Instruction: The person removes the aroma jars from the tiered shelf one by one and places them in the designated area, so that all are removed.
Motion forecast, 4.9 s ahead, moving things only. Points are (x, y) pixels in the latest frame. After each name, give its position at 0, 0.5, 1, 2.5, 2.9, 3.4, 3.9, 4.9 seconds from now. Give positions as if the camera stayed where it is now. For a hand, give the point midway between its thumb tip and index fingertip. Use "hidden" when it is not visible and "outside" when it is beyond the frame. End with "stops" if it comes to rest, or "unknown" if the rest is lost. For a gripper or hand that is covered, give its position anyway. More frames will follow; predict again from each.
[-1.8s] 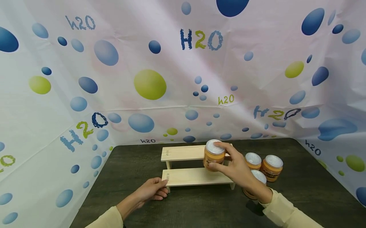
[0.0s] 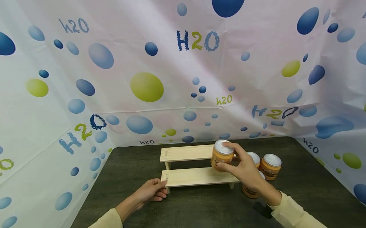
orange aroma jar with silver lid: (222, 156) (225, 154) (227, 153) (230, 152) (232, 152) (235, 153) (237, 153) (243, 154)
right hand: (220, 154) (223, 151) (225, 151) (229, 149) (231, 149) (233, 150) (235, 151) (242, 151)

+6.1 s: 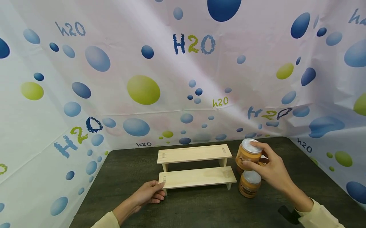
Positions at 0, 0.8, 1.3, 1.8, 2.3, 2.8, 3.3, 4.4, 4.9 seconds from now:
orange aroma jar with silver lid: (249, 155) (250, 154) (252, 155) (252, 157) (255, 158) (258, 160) (261, 162) (266, 166) (268, 168)
right hand: (248, 153) (249, 152) (251, 153) (252, 155) (254, 156) (257, 157) (261, 160) (266, 164) (268, 165)

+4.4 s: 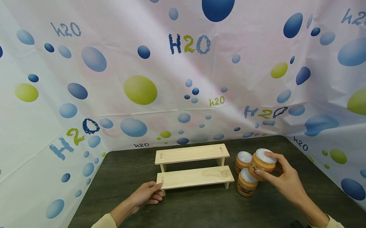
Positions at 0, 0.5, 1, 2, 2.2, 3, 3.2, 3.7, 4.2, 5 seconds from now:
orange aroma jar with silver lid: (262, 165) (264, 167) (267, 168) (269, 170) (271, 169) (275, 171) (275, 171) (275, 173) (275, 174) (277, 175)
right hand: (262, 162) (264, 164) (266, 166) (269, 167) (270, 167) (275, 168) (275, 169) (275, 170) stops

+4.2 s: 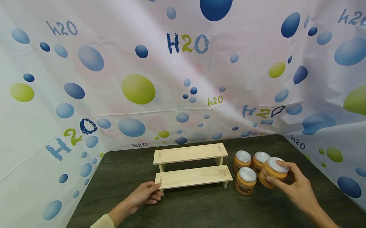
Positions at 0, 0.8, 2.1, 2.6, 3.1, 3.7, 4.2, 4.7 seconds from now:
orange aroma jar with silver lid: (273, 173) (275, 174) (275, 175) (274, 175) (275, 175) (273, 176) (271, 178) (269, 180)

